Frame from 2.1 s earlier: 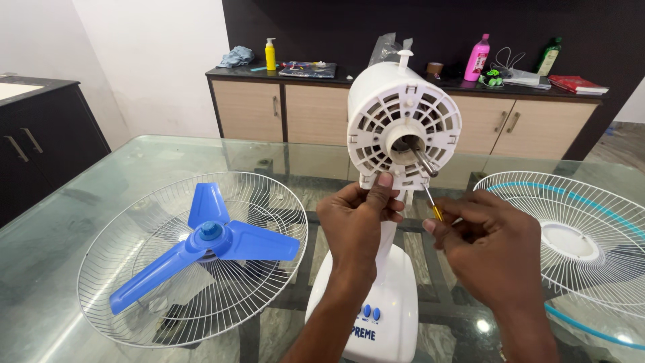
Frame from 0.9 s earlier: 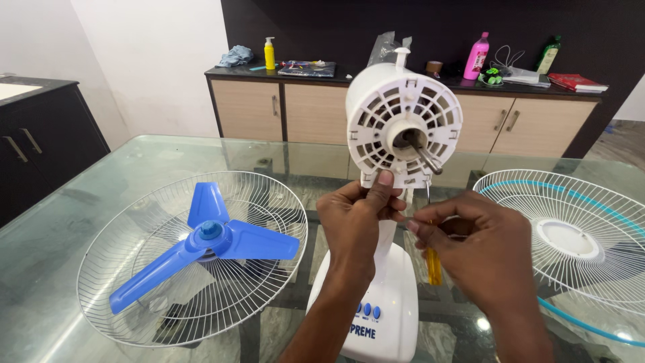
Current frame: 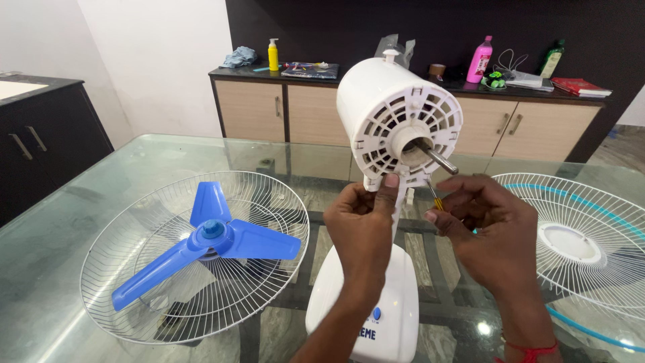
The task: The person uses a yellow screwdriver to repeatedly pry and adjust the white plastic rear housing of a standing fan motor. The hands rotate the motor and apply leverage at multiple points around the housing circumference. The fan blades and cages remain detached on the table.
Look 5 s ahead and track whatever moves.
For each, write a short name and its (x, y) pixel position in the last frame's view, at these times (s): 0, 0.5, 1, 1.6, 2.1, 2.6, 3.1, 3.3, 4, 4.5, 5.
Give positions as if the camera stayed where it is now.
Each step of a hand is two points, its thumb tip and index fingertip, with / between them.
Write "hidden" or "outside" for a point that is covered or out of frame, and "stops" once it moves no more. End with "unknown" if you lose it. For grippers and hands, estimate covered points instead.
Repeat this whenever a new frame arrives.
yellow-handled screwdriver: (438, 205) (428, 227) (429, 253) (423, 262) (419, 263) (471, 193) (466, 194) (471, 192) (445, 178) (450, 178) (456, 184)
left hand: (392, 175)/(391, 196) (389, 171)/(365, 139) (414, 188)/(362, 135) (417, 184)/(348, 135) (410, 181)/(344, 131) (407, 185)/(349, 127) (399, 192)/(354, 124) (394, 193)/(365, 125) (398, 193)/(373, 127) (404, 195)/(388, 140) (398, 192)/(373, 130)
right hand: (432, 215)/(439, 190) (413, 217)/(421, 172) (418, 218)/(425, 171) (412, 217)/(421, 170) (406, 225)/(418, 172) (470, 201)/(471, 186) (445, 202)/(449, 182) (455, 198)/(464, 181) (444, 184)/(451, 169) (440, 184)/(444, 171) (449, 190)/(464, 169)

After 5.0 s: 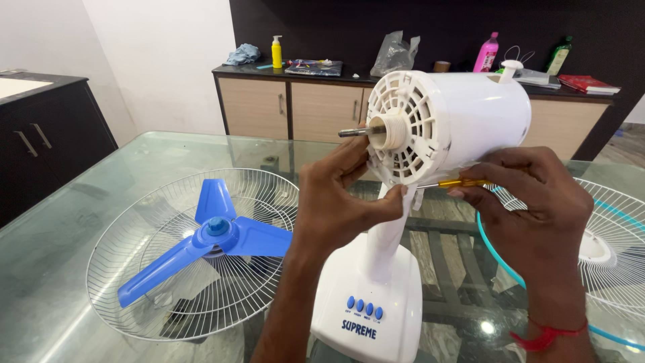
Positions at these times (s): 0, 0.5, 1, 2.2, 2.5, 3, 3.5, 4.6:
yellow-handled screwdriver: (461, 184) (466, 193) (464, 183) (474, 166) (490, 162) (516, 175) (470, 207) (457, 226)
left hand: (402, 191)/(377, 129) (395, 194)/(372, 134) (405, 193)/(385, 139) (426, 190)/(402, 114) (442, 184)/(390, 111) (447, 169)/(412, 96) (448, 162)/(448, 85) (435, 156)/(450, 92)
right hand: (453, 190)/(469, 168) (465, 213)/(480, 190) (458, 189)/(469, 167) (474, 173)/(467, 162) (491, 170)/(489, 158) (516, 185)/(510, 173) (463, 192)/(467, 181) (454, 197)/(451, 192)

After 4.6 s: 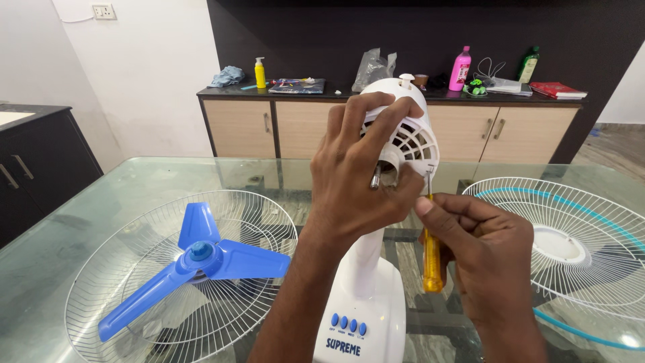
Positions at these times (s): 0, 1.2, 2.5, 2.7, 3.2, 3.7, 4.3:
yellow-handled screwdriver: (431, 237) (424, 222) (411, 242) (410, 243) (428, 236) (445, 230) (446, 228)
left hand: (404, 171)/(412, 110) (405, 169)/(409, 112) (423, 171)/(395, 105) (426, 171)/(387, 105) (431, 166)/(336, 122) (424, 165)/(364, 103) (417, 176)/(429, 108)
right hand: (427, 209)/(425, 203) (412, 213)/(417, 195) (413, 217)/(420, 194) (413, 217)/(421, 193) (424, 219)/(426, 202) (433, 210)/(442, 196) (436, 204)/(440, 198)

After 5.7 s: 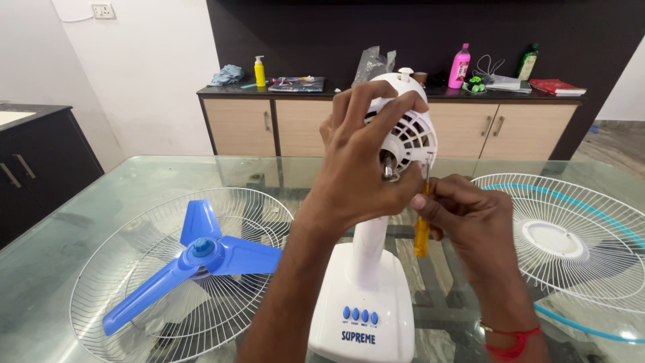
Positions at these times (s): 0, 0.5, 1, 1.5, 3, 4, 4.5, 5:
yellow-handled screwdriver: (423, 212) (424, 228) (419, 227) (414, 228) (463, 175) (440, 147) (441, 150) (450, 147)
white fan body with motor housing: (393, 176) (394, 173) (396, 172) (396, 172) (385, 167) (388, 166) (389, 166) (395, 166)
left hand: (410, 172)/(419, 109) (424, 164)/(424, 110) (428, 159)/(419, 109) (426, 157)/(415, 106) (413, 159)/(346, 94) (400, 163)/(376, 99) (401, 161)/(380, 102) (407, 164)/(385, 105)
right hand: (417, 201)/(416, 189) (418, 199)/(421, 188) (417, 200)/(423, 191) (420, 197)/(427, 190) (445, 172)/(447, 149) (445, 149)/(445, 136) (444, 148)/(447, 143) (449, 150)/(457, 148)

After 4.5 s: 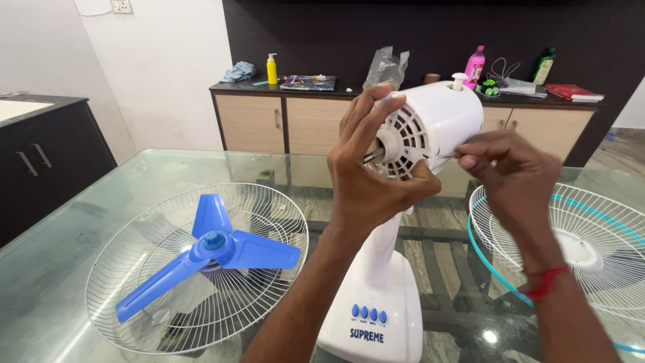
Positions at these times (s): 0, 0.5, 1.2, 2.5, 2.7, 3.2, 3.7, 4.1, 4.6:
yellow-handled screwdriver: (458, 155) (467, 152) (462, 145) (483, 168) (491, 169) (484, 177) (474, 181) (493, 165) (502, 138)
white fan body with motor housing: (407, 169) (412, 170) (412, 169) (420, 175) (417, 175) (412, 173) (412, 177) stops
left hand: (418, 165)/(401, 105) (425, 167)/(405, 109) (426, 168)/(406, 109) (428, 167)/(414, 112) (425, 166)/(411, 113) (433, 167)/(409, 107) (448, 182)/(409, 101) (410, 117)/(420, 95) (417, 116)/(424, 93)
right hand: (460, 154)/(464, 148) (466, 155)/(475, 153) (470, 142)/(472, 138) (466, 175)/(470, 162) (477, 174)/(485, 161) (485, 188)/(490, 176) (469, 190)/(480, 172) (495, 173)/(516, 158) (513, 142)/(537, 132)

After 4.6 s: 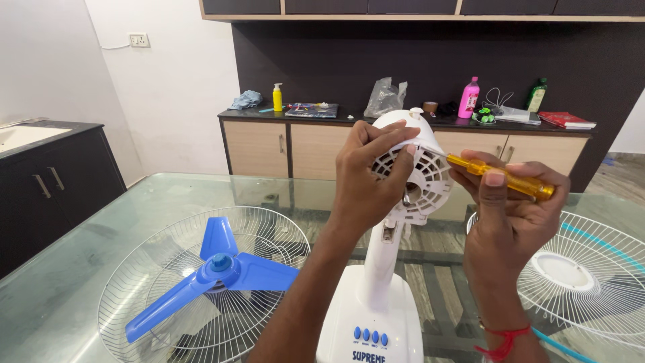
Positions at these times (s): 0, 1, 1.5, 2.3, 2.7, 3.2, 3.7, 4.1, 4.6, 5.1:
yellow-handled screwdriver: (484, 171) (461, 181) (485, 146) (475, 155) (472, 158) (475, 163) (466, 185) (473, 170) (467, 167) (469, 179)
right hand: (493, 176)/(514, 166) (449, 181)/(477, 187) (495, 143)/(515, 139) (493, 160)/(500, 153) (490, 167)/(495, 160) (487, 168)/(502, 158) (457, 189)/(485, 192) (471, 167)/(494, 166) (484, 171)/(495, 161) (468, 182)/(497, 182)

